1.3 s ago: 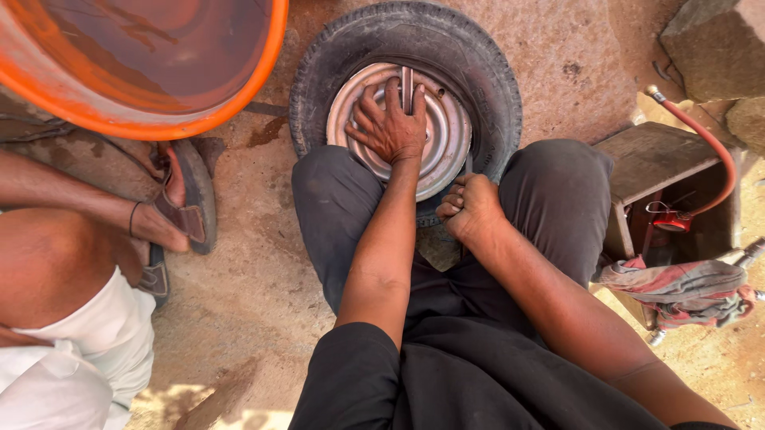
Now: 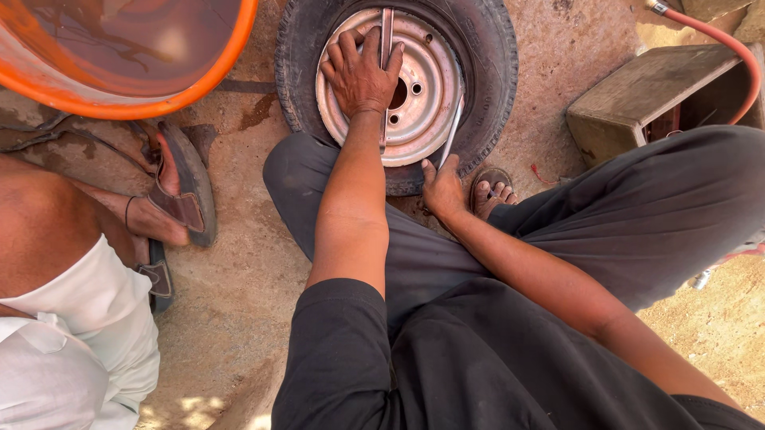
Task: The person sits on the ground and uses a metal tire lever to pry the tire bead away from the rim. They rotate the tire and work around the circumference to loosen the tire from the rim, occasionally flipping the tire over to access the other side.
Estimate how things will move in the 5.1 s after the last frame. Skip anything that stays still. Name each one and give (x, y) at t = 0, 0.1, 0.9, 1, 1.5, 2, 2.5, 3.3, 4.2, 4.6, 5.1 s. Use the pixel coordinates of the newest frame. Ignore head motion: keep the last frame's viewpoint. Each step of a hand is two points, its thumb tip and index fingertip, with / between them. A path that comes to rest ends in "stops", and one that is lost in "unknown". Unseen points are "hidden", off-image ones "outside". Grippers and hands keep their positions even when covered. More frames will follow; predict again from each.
flat metal tire lever: (385, 79) (385, 79) (390, 76) (389, 79) (390, 101) (384, 94) (383, 95) (384, 88) (314, 193) stops
metal pry rod with socket end: (449, 143) (452, 143) (494, 175) (491, 175) (467, 182) (401, 134) (450, 167) (409, 104) (385, 102) (389, 81) (387, 98)
left hand: (403, 42)/(379, 26) (403, 42)/(378, 26) (404, 24)/(377, 31) (404, 25)/(375, 32) (404, 41)/(379, 48) (403, 41)/(377, 45) (397, 34)/(374, 43) (389, 42)/(364, 38) (335, 126)/(290, 155) (334, 116)/(292, 143) (341, 108)/(292, 125)
right hand: (425, 158)/(446, 160) (432, 161)/(451, 164) (495, 173)/(490, 186) (493, 170)/(493, 190) (465, 185)/(458, 180) (396, 126)/(389, 123) (440, 142)/(459, 190) (399, 105)/(427, 148) (378, 114)/(409, 135) (393, 95)/(393, 76) (402, 110)/(401, 96)

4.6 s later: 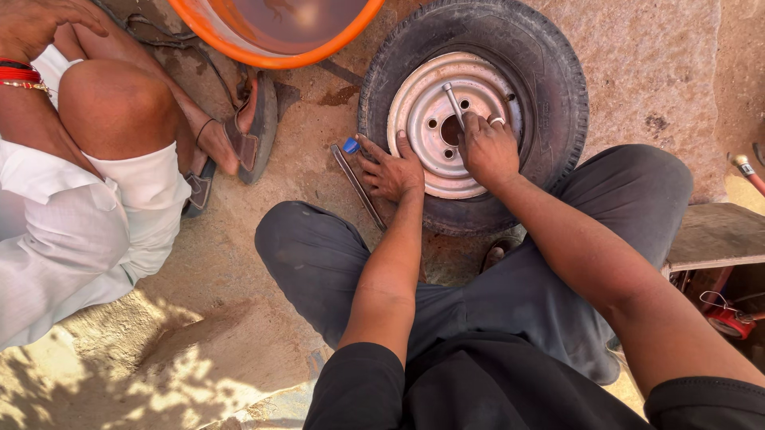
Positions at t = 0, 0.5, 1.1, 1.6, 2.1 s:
black tire on metal rim: (471, 118) (477, 121) (478, 154) stops
metal pry rod with socket end: (461, 123) (454, 136) (427, 160) (592, 10) (588, 69)
left hand: (401, 131)/(356, 137) (410, 126)/(363, 123) (451, 100)/(430, 55) stops
right hand: (459, 136)/(467, 120) (462, 152)/(467, 139) (427, 132)/(424, 137) outside (679, 13)/(617, 57)

